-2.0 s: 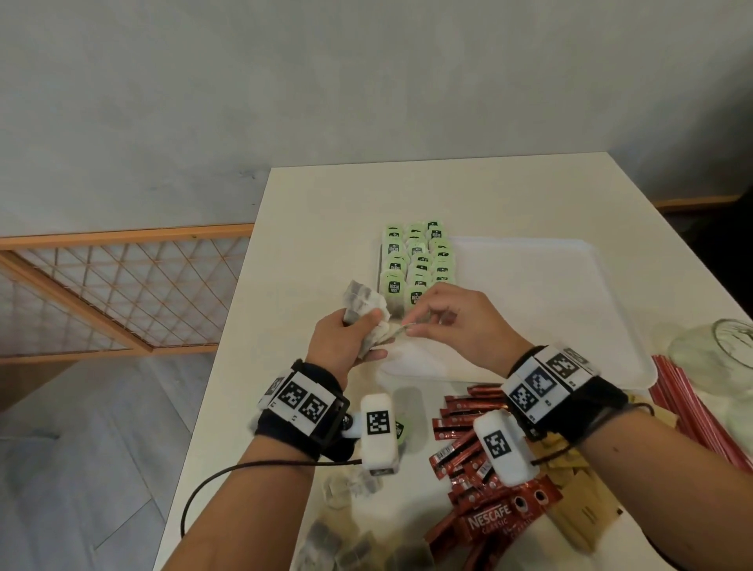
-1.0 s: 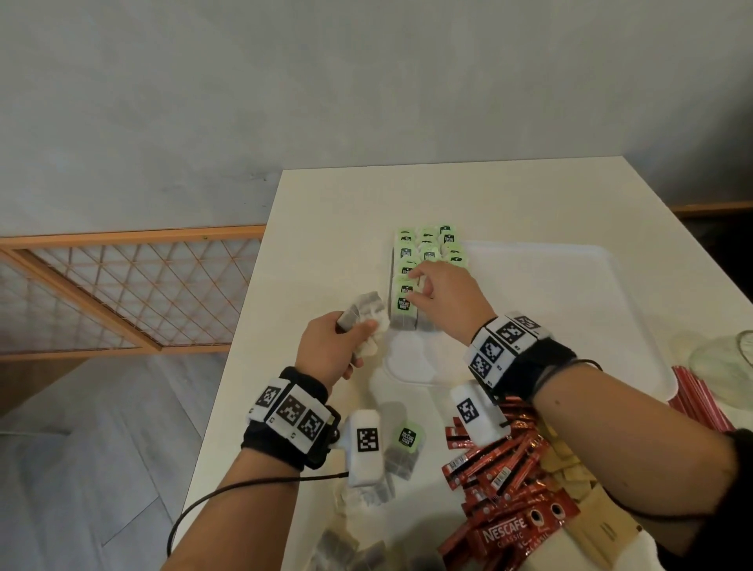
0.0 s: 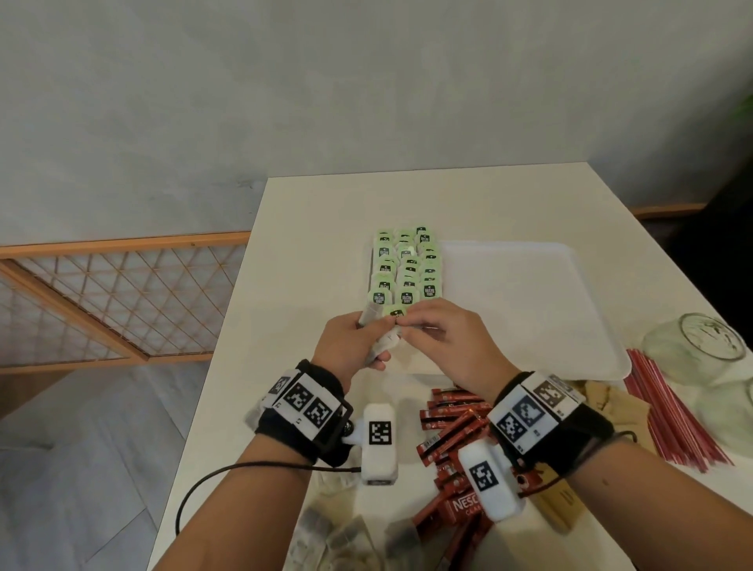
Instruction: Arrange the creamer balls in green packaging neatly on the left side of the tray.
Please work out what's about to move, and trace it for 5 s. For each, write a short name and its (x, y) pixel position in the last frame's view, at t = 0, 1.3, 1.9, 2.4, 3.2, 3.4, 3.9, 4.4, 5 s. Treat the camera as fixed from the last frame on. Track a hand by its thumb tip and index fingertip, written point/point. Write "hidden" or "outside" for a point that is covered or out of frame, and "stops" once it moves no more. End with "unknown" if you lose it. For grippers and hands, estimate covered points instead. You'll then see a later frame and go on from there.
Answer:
green-labelled creamer packet: (395, 317) (402, 318) (415, 347) (406, 314) stops
green-labelled creamer packet: hidden hidden (358, 344) (362, 324) (385, 327) (382, 328) (380, 312) stops
green-labelled creamer packet: (383, 426) (383, 426) (383, 426) (383, 426) (383, 426) (383, 426) (383, 426) (379, 433) (386, 450)
left hand: (392, 315)/(394, 326) (385, 310)/(395, 323) (364, 328)/(369, 332) (361, 323)/(357, 302) (381, 324)/(377, 333) (378, 327)/(375, 332) (348, 321)/(356, 315) (341, 413)/(336, 397) (336, 471)/(323, 457)
right hand: (404, 329)/(397, 318) (417, 318)/(405, 294) (413, 333)/(411, 329) (401, 291)/(401, 278) (386, 314)/(387, 302) (382, 320)/(387, 322) (378, 298)/(387, 289) (368, 442)/(385, 393) (384, 464)/(399, 427)

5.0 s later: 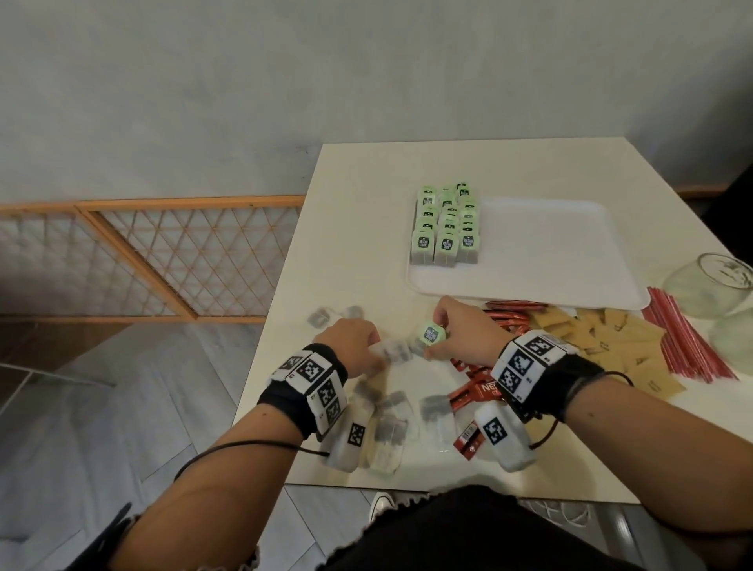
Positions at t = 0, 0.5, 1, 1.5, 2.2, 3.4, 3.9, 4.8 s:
green-labelled creamer packet: (428, 338) (420, 335) (418, 334) (460, 275) (468, 245) hidden (463, 247) (463, 247)
green-labelled creamer packet: (393, 351) (392, 323) (402, 298) (410, 275) (433, 267) hidden (444, 256) (444, 256)
green-labelled creamer packet: (321, 318) (321, 318) (321, 318) (321, 318) (321, 318) (347, 319) (350, 316) (449, 278)
left hand: (383, 360)/(373, 349) (389, 316)/(378, 318) (392, 294)/(382, 307) (400, 269)/(410, 271) (426, 265)/(428, 253) (346, 320)/(334, 282) (350, 313)/(341, 305) (371, 317)/(369, 311)
right hand: (425, 355)/(438, 328) (432, 325)/(443, 325) (413, 342)/(433, 323) (466, 267)/(463, 260) (467, 233)/(470, 229) (423, 272)/(418, 267) (398, 320)/(391, 292) (456, 272)/(453, 275)

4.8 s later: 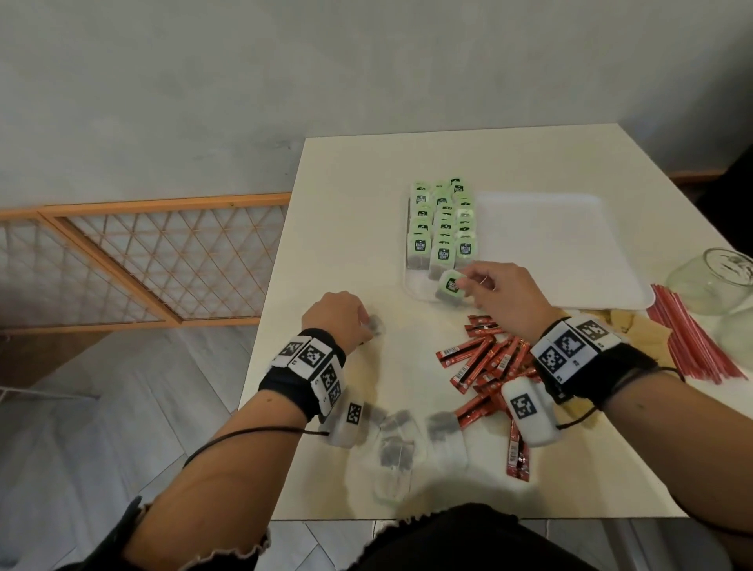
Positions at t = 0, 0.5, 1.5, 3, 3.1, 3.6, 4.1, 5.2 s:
green-labelled creamer packet: (451, 286) (471, 267) hidden (466, 265) stops
green-labelled creamer packet: (374, 326) (392, 302) (428, 254) (421, 257) stops
bunch of green-labelled creamer packets: (406, 445) (406, 445) (406, 445) (406, 445) (406, 445) (421, 400) (441, 347) (450, 349)
left hand: (369, 329)/(367, 323) (390, 324)/(380, 322) (426, 253)/(424, 247) (425, 396)/(424, 366) (424, 445)/(432, 399) (412, 405)/(413, 378) (432, 349)/(427, 341) (387, 414)/(382, 369)
right hand: (458, 280)/(454, 282) (474, 252)/(475, 259) (438, 245)/(442, 249) (439, 389)/(436, 367) (439, 422)/(439, 395) (452, 401)/(458, 390) (471, 324)/(466, 318) (446, 342)/(458, 352)

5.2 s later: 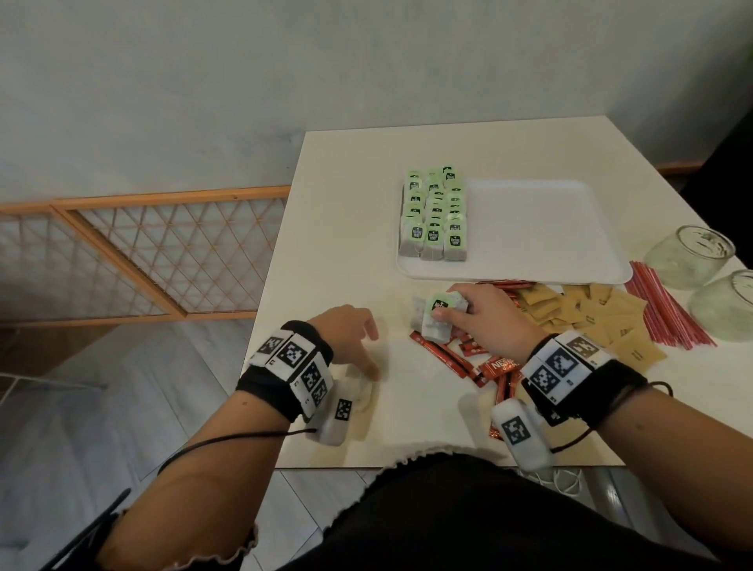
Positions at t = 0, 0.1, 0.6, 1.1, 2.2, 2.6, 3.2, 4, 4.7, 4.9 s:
bunch of green-labelled creamer packets: (437, 317) (437, 317) (433, 305) (437, 286) (385, 256) (388, 256) (409, 250) (404, 259) (415, 267) hidden
green-labelled creamer packet: hidden hidden hidden hidden (450, 256) (434, 249) (433, 246) (432, 241) hidden hidden
green-labelled creamer packet: hidden hidden hidden hidden (396, 234) (397, 231) (430, 233) (456, 249) hidden hidden
left hand: (378, 376)/(374, 338) (366, 387)/(371, 346) (390, 289)/(386, 289) (454, 288)/(446, 282) (395, 239)/(396, 241) (394, 241)/(399, 238) (420, 242)/(424, 237) (413, 249)/(409, 249) (424, 254)/(428, 256) (388, 254)/(400, 253)
right hand: (432, 309)/(444, 318) (434, 308)/(442, 316) (437, 295)/(437, 303) (446, 263)/(439, 270) (453, 240)/(445, 242) (442, 235)/(446, 240) (434, 225)/(439, 230) (458, 237)/(464, 236) (451, 228)/(441, 228) (441, 240)/(434, 227)

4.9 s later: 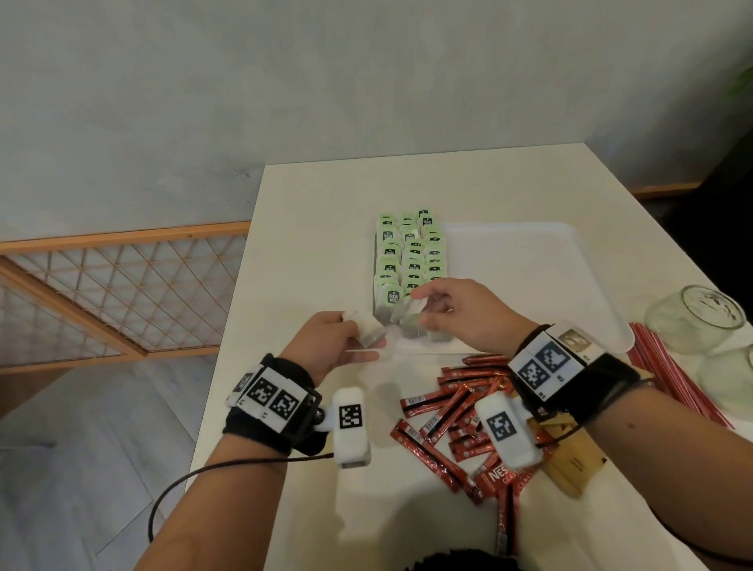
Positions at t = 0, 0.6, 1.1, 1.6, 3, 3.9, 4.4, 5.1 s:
green-labelled creamer packet: (409, 313) (388, 321) hidden hidden hidden hidden hidden hidden
green-labelled creamer packet: (366, 327) (352, 317) (375, 308) (415, 305) (419, 326) stops
left hand: (360, 332)/(374, 330) (345, 311)/(344, 313) (364, 295)/(370, 299) (432, 302)/(424, 295) (398, 311)/(388, 303) (411, 324)/(407, 305) (423, 310)/(415, 308) (420, 330)/(395, 339)
right hand: (421, 316)/(412, 298) (388, 309)/(408, 322) (384, 278)/(395, 292) (420, 284)/(430, 306) (446, 312)/(449, 300) (448, 297)/(451, 294) (441, 317)/(455, 321) (447, 317)/(456, 320)

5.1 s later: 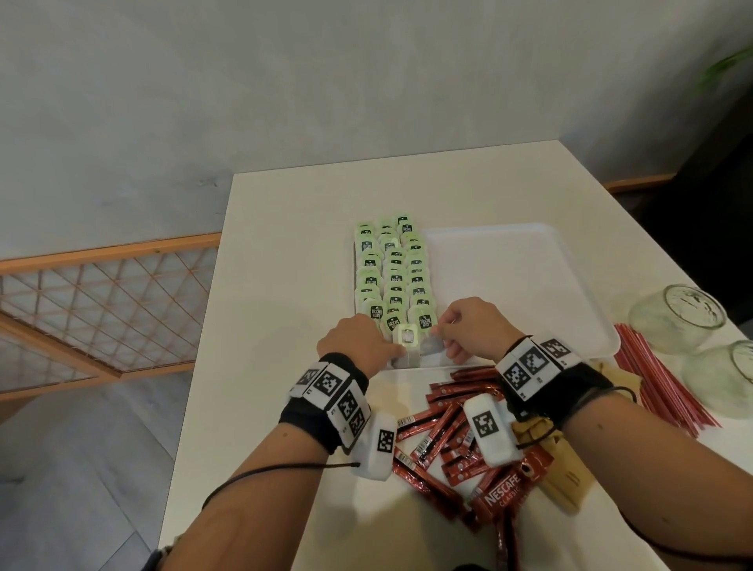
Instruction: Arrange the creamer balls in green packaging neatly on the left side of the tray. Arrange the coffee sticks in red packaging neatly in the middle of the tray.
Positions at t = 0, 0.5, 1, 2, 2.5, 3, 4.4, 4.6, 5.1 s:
green-labelled creamer packet: (407, 341) (400, 338) (396, 334) (391, 326) stops
bunch of red Nescafe coffee sticks: (435, 426) (435, 426) (435, 426) (462, 403) (469, 370) (475, 391) (448, 345) (456, 350) (426, 331)
left hand: (405, 346)/(380, 357) (397, 345)/(383, 338) (433, 393)/(421, 367) (477, 428)/(419, 383) (469, 398)/(448, 406) (467, 419)/(467, 431) (465, 352)/(449, 352) (470, 361)/(459, 372) (462, 343)/(442, 344)
right hand: (433, 330)/(442, 333) (430, 324)/(437, 318) (464, 380)/(462, 359) (515, 440)/(519, 436) (524, 423)/(530, 429) (512, 413)/(520, 416) (482, 356)/(486, 355) (475, 329)/(471, 331) (485, 355)/(477, 348)

